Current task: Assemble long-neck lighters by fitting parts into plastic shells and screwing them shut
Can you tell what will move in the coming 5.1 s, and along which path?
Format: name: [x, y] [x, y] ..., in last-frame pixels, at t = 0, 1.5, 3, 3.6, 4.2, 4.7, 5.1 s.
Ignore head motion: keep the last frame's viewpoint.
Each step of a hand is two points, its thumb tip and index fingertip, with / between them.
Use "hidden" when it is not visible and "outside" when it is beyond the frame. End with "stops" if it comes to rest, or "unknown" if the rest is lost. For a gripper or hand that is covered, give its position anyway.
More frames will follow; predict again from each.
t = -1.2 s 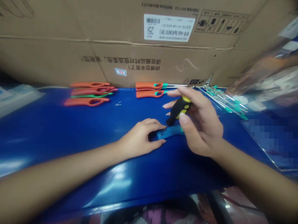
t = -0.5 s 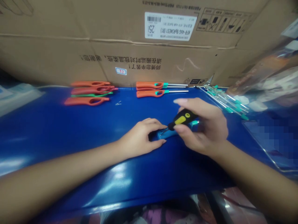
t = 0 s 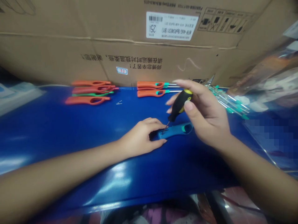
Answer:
black and yellow screwdriver: [178, 106] [181, 112] [178, 111] [177, 112] [180, 115] stops
right hand: [184, 106]/[177, 83] [185, 112]/[178, 95] [183, 111]/[176, 94] [183, 114]/[175, 98] [179, 120]/[174, 102] [180, 120]/[175, 98] [184, 118]/[173, 98]

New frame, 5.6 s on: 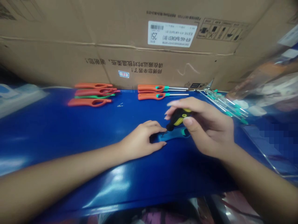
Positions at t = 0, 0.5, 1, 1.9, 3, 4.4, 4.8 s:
black and yellow screwdriver: [177, 118] [182, 121] [178, 116] [180, 120] [176, 116] [185, 118] [208, 85]
blue long-neck lighter: [178, 133] [177, 134] [178, 133] [178, 133] [177, 133] [176, 137] [162, 116]
left hand: [166, 143]/[169, 133] [166, 144]/[170, 133] [166, 143]/[170, 132] [166, 143]/[169, 133] [166, 143]/[170, 134] [165, 143]/[169, 136] [139, 120]/[145, 117]
right hand: [183, 122]/[171, 105] [179, 124]/[173, 110] [183, 117]/[173, 99] [182, 121]/[172, 109] [180, 123]/[170, 99] [175, 121]/[174, 110] [197, 86]/[207, 85]

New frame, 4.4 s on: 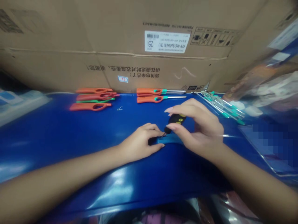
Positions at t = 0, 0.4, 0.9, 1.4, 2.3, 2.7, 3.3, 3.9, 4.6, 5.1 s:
black and yellow screwdriver: [174, 122] [199, 90] [186, 96] [185, 102] [182, 102] [193, 106] [209, 112] stops
blue long-neck lighter: [174, 139] [160, 119] [158, 96] stops
orange shell half (cover): [90, 106] [90, 106] [90, 106] [90, 106] [95, 105] [97, 116] [140, 131] [152, 120] [148, 125] [149, 126]
orange shell half (base): [90, 108] [90, 108] [90, 108] [90, 108] [95, 107] [97, 119] [141, 134] [151, 129] [153, 144] [151, 139]
left hand: [163, 145]/[167, 138] [138, 123]/[143, 120] [143, 100]/[144, 97] [143, 98]/[141, 94] [109, 111]/[109, 106] [100, 121]/[95, 125] [147, 145]/[156, 141] [141, 134]/[143, 120] [140, 135]/[145, 126] [140, 136]/[145, 132]
right hand: [170, 123]/[168, 114] [191, 90]/[200, 89] [188, 93]/[193, 96] [183, 97]/[183, 98] [179, 109]/[179, 106] unknown

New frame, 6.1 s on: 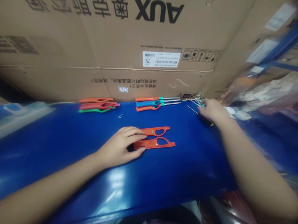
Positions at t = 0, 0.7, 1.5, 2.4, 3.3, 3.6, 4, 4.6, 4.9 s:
orange shell half (cover): [152, 131] [151, 131] [139, 133] stops
orange shell half (base): [154, 144] [152, 144] hidden [141, 146] [142, 146] stops
metal lighter neck with green tip and wires: hidden hidden [181, 109] [158, 135] [158, 146] [159, 147] stops
right hand: [199, 107]/[199, 106] [204, 114]/[206, 107] [178, 110]/[179, 112] [161, 139]/[157, 137] [163, 147]/[157, 147] [164, 148]/[158, 149] [165, 148]/[159, 148] [168, 147]/[161, 148] [165, 148]/[162, 150]

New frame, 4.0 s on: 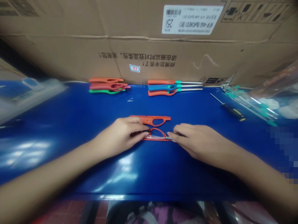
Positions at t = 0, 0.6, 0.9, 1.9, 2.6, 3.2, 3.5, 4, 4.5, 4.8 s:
metal lighter neck with green tip and wires: [170, 138] [172, 138] [172, 139] [175, 137] [176, 140] [176, 141] [176, 140] [177, 142] stops
left hand: [147, 134]/[151, 132] [146, 136]/[151, 133] [147, 136]/[151, 133] [150, 138]/[152, 137] [150, 136]/[153, 136] [145, 146]/[151, 134] [141, 146]/[152, 135] [147, 145]/[154, 138] [148, 145]/[159, 141] [148, 144]/[160, 143]
right hand: [178, 140]/[170, 139] [182, 139]/[173, 139] [179, 140]/[174, 141] [171, 140]/[167, 141] [174, 145]/[166, 146] [172, 143]/[166, 145] [173, 140]/[166, 142] [172, 145]/[171, 145] [173, 143]/[168, 144] [173, 144]/[165, 143]

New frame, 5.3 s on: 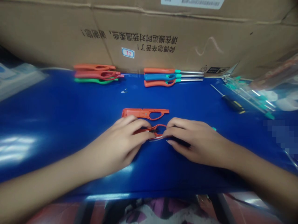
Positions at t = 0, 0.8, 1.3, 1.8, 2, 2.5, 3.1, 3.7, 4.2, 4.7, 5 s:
metal lighter neck with green tip and wires: [176, 137] [180, 129] [181, 128] [183, 130] [183, 129] [193, 130] [193, 130] stops
small green plastic trigger: hidden hidden hidden hidden hidden hidden hidden [225, 81] [190, 113] [183, 112] [179, 110]
left hand: [145, 140]/[157, 138] [145, 138]/[157, 134] [144, 141]/[153, 134] stops
right hand: [171, 141]/[164, 140] [178, 132]/[171, 132] [176, 128]/[177, 131] [176, 126]/[177, 131] [178, 122]/[179, 125] [232, 88]/[232, 85] [225, 88]/[229, 85] [220, 84]/[222, 80] [182, 106]/[183, 108] [179, 106]/[182, 107] [182, 112]/[180, 107]

